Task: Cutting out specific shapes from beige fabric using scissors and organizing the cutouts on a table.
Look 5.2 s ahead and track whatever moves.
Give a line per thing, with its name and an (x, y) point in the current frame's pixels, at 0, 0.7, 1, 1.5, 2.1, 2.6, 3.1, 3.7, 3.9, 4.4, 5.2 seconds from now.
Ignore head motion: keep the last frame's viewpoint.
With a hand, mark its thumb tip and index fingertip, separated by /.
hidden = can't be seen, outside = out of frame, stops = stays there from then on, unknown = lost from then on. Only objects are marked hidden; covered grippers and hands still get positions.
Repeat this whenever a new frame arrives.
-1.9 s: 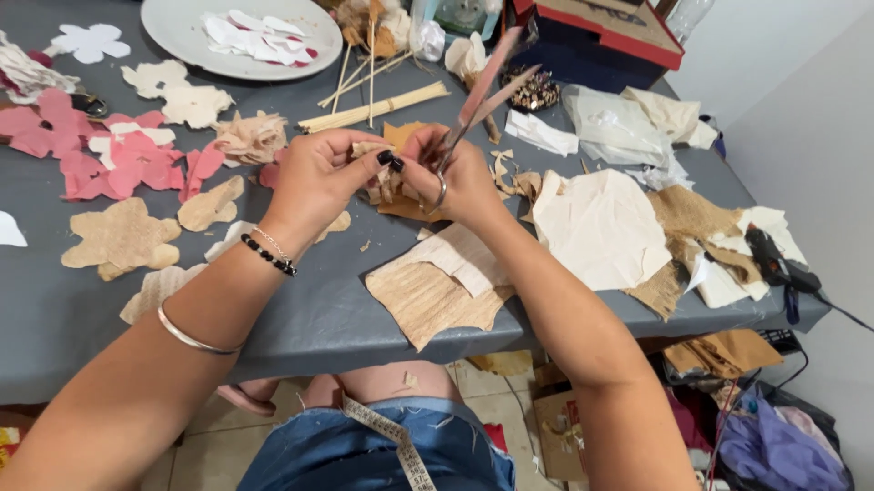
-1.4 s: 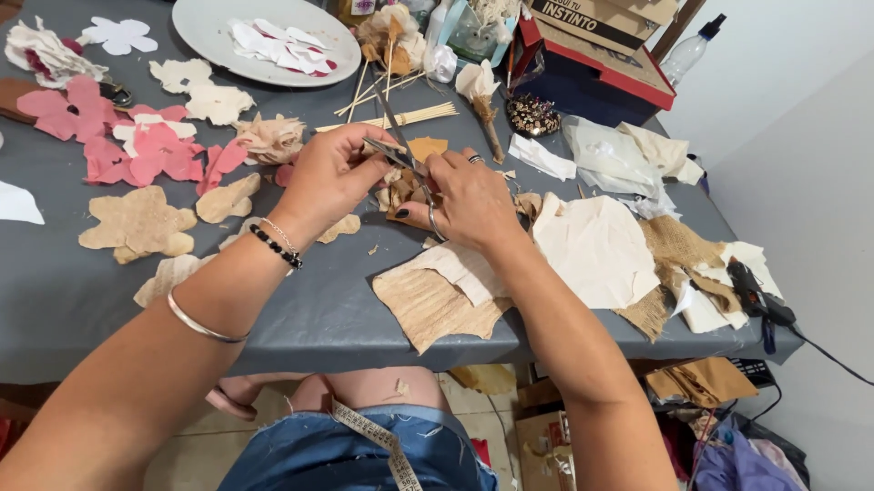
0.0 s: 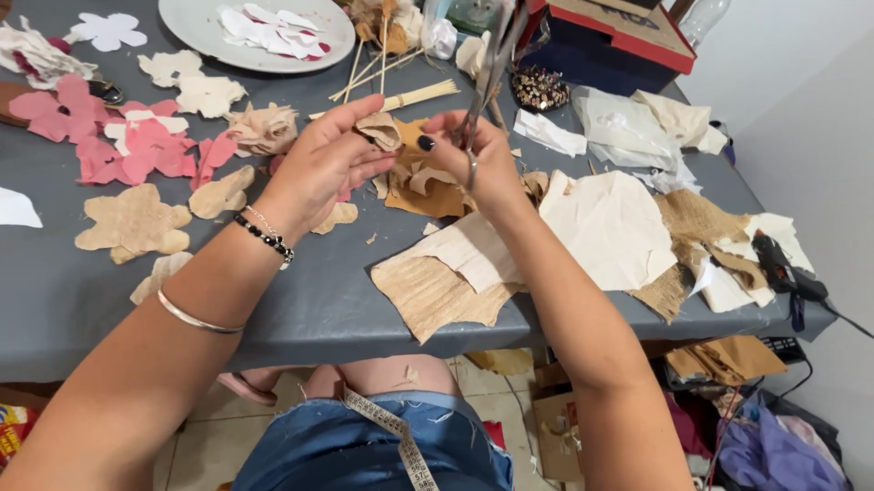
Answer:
metal scissors: (481, 89) (478, 88) (479, 89) (478, 97) (439, 106) (449, 124) (452, 134) (453, 153) (469, 234) (471, 297) (489, 321)
large beige fabric flower: (380, 131) (414, 150) (413, 148) (312, 234) outside outside stops
large beige fabric flower: (134, 218) (134, 218) (134, 218) (134, 218) (134, 218) (128, 189) (354, 176) (370, 223) (372, 259) (380, 286) (393, 336)
left hand: (371, 140)/(381, 99) (390, 138)/(400, 139) (392, 129)/(402, 133) (333, 190)/(339, 219) (31, 247)/(46, 209) (69, 154)/(116, 125) (325, 170)/(346, 145) (343, 241)/(339, 202) (341, 276)/(330, 241) (333, 321)/(338, 287) (354, 353)/(354, 318)
right hand: (418, 141)/(429, 124) (427, 138)/(433, 136) (433, 139)/(434, 134) (432, 144)/(437, 155) (403, 167)/(410, 177) (396, 173)/(388, 176) (385, 180)/(382, 148) (375, 213)/(385, 200) (389, 282)/(402, 255) (369, 321)/(386, 298) (389, 346)/(404, 322)

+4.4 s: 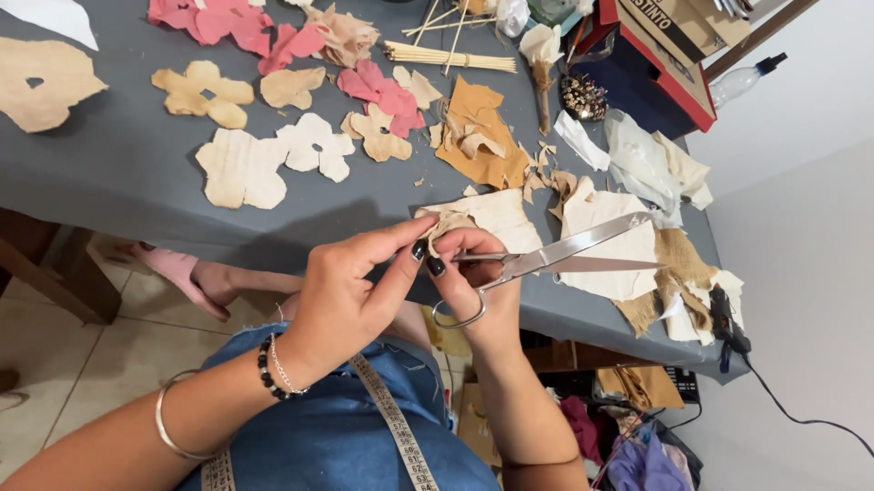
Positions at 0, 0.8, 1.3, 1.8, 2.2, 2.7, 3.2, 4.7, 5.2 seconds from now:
metal scissors: (526, 263) (527, 290) (525, 303) (525, 323) (451, 327) (457, 314) (461, 310) (469, 302) (533, 324)
large beige fabric flower: (445, 229) (437, 278) (426, 301) (419, 318) (422, 301) (434, 303) (435, 304) (438, 296) (438, 295)
left hand: (417, 246)/(434, 216) (417, 282)/(428, 250) (406, 299)/(426, 317) (420, 320)/(432, 308) (425, 301)/(437, 297) (425, 305)/(444, 291) (425, 310)/(445, 293) (438, 290)/(449, 287) (433, 324)/(451, 264)
right hand: (426, 259)/(442, 243) (431, 287)/(443, 270) (436, 309)/(441, 297) (439, 339)/(453, 333) (423, 377)/(466, 322) (429, 360)/(478, 314) (435, 357)/(489, 308) (454, 358)/(474, 340) (446, 325)/(456, 290)

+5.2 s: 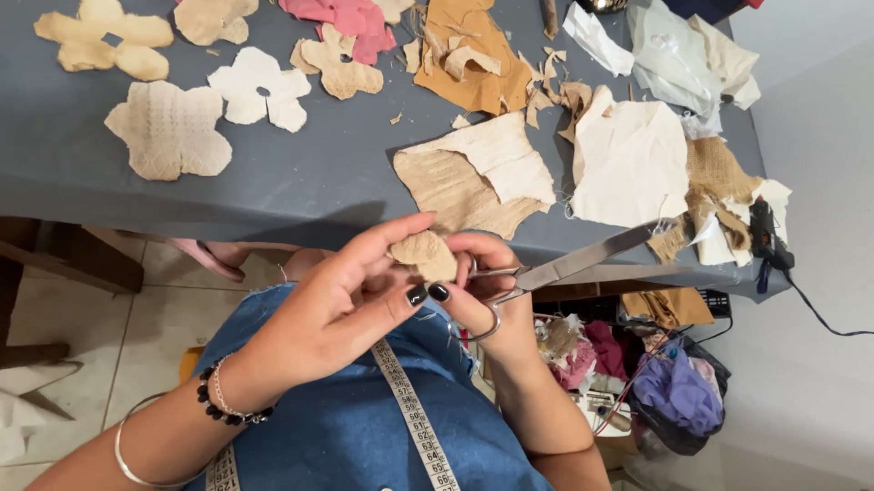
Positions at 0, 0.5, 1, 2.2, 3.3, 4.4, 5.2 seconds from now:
metal scissors: (537, 277) (524, 309) (528, 272) (552, 267) (593, 193) (512, 124) (635, 74)
large beige fabric flower: (425, 255) (413, 245) (411, 246) (379, 292) outside stops
light tan fabric flower: (214, 16) (214, 16) (214, 16) (214, 16) (235, 9) (376, 117) outside
left hand: (417, 291)/(435, 218) (391, 248)/(432, 230) (422, 290)/(407, 290) (379, 281)/(391, 288) (172, 21)/(191, 9) (336, 120)/(335, 161) outside
right hand: (438, 286)/(446, 245) (434, 277)/(453, 259) (438, 264)/(434, 254) (479, 281)/(472, 283) (562, 211)/(523, 199) (411, 144)/(407, 110) (541, 94)/(535, 106)

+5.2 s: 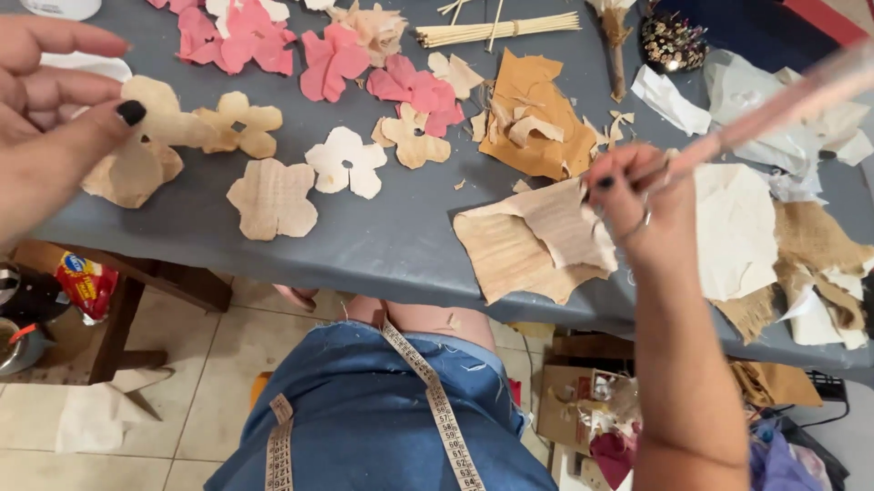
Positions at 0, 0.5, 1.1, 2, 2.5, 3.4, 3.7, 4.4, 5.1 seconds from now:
metal scissors: (696, 154) (686, 80) (667, 103) (648, 97) (635, 100) (636, 104) (625, 99) (499, 147) (486, 144)
light tan fabric flower: (161, 120) (103, 118) stops
small beige fabric flower: (414, 136) (414, 136) (415, 155) (305, 164) (219, 171) stops
pair of pink fabric flowers: (415, 91) (415, 91) (415, 91) (415, 91) (427, 78) (345, 62) (155, 148) (133, 147) (133, 147)
pink fabric flower: (333, 61) (333, 61) (333, 61) (333, 61) (333, 61) (333, 61) (333, 61) (333, 61) (442, 99)
left hand: (138, 103)/(117, 45) (357, 200)/(376, 172) (397, 144)/(405, 150) (364, 122)/(376, 138) (396, 70)/(412, 49) (311, 82)/(340, 40) (175, 199)/(155, 148) (306, 22)/outside (444, 81)/(456, 78)
right hand: (597, 169)/(591, 179) (622, 73)/(605, 92) (594, 96)/(589, 108) (581, 105)/(578, 117) (559, 113)/(567, 121) (563, 120)/(566, 128) (552, 125)/(558, 134) (532, 179)/(526, 155) (534, 143)/(524, 96)

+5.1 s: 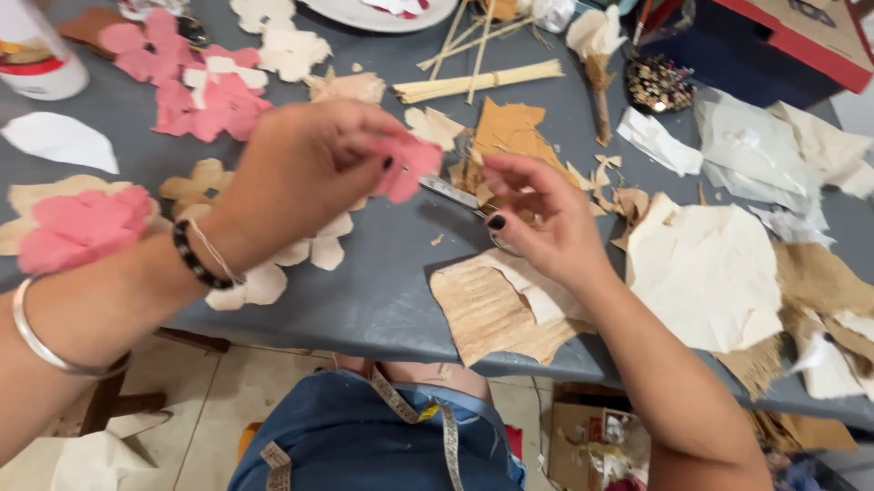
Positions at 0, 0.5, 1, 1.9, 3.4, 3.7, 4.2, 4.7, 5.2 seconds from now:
pink fabric flower: (406, 164) (468, 212) (459, 221) (256, 153) (219, 115) (219, 115) hidden hidden hidden
cream white fabric flower: (294, 53) (294, 53) (294, 53) (294, 53) (312, 46) (435, 194) (453, 390) (431, 440) (437, 464)
left hand: (396, 156)/(409, 152) (446, 222)/(468, 195) (449, 206)/(444, 213) (218, 141)/(242, 165) (303, 36)/(316, 34) (408, 186)/(407, 208) (420, 389)/(436, 387) (429, 422)/(426, 427) (440, 433)/(439, 447)
right hand: (493, 212)/(485, 161) (483, 209)/(502, 211) (476, 217)/(492, 220) (444, 279)/(448, 270) (459, 232)/(455, 233) (448, 282)/(474, 164) (478, 387)/(485, 382) (462, 429)/(464, 419) (465, 443)/(464, 444)

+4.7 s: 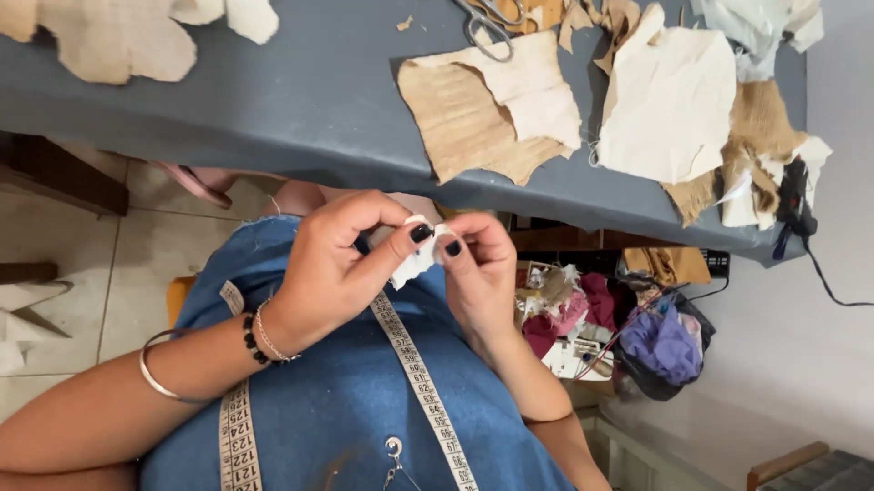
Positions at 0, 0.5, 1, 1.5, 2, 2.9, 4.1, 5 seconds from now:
cream white fabric flower: (417, 252) (423, 275) (411, 281) (406, 260) (404, 266) (400, 273) (400, 260) (391, 267)
left hand: (420, 229)/(415, 235) (429, 242)/(426, 257) (403, 237)/(413, 212) (395, 249)/(406, 237) (398, 246)/(408, 237) (392, 248)/(399, 242) (391, 253)/(402, 241) (402, 263)/(406, 255)
right hand: (448, 241)/(447, 234) (452, 254)/(447, 259) (423, 287)/(423, 274) (428, 253)/(426, 248) (437, 252)/(436, 250) (416, 256)/(413, 244) (424, 254)/(426, 242) (422, 276)/(416, 269)

